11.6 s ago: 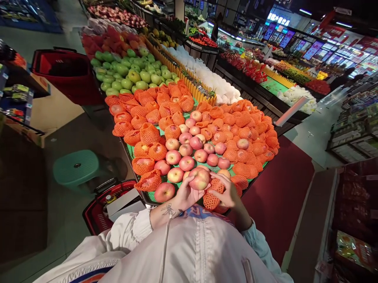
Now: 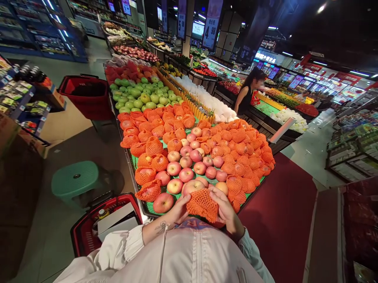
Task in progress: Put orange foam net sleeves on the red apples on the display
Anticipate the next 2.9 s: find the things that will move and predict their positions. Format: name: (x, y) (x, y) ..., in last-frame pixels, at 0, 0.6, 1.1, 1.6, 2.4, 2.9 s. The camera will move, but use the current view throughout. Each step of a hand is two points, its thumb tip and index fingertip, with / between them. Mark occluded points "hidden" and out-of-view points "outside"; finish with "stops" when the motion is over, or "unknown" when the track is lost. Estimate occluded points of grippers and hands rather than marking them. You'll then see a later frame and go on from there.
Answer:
large red apple: (194, 193) (203, 205) (200, 206) (199, 204) (208, 201) (203, 203)
left hand: (192, 195)/(202, 191) (200, 192)/(209, 193) (197, 198)/(206, 194) (198, 195)/(208, 192) (206, 202)/(196, 206) (196, 191)/(190, 190)

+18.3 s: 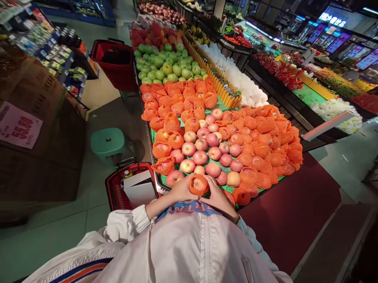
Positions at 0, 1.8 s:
red apple: (198, 184) (191, 186)
orange foam net sleeve: (224, 133) (227, 118)
left hand: (199, 197)/(199, 178) (180, 177)/(184, 172)

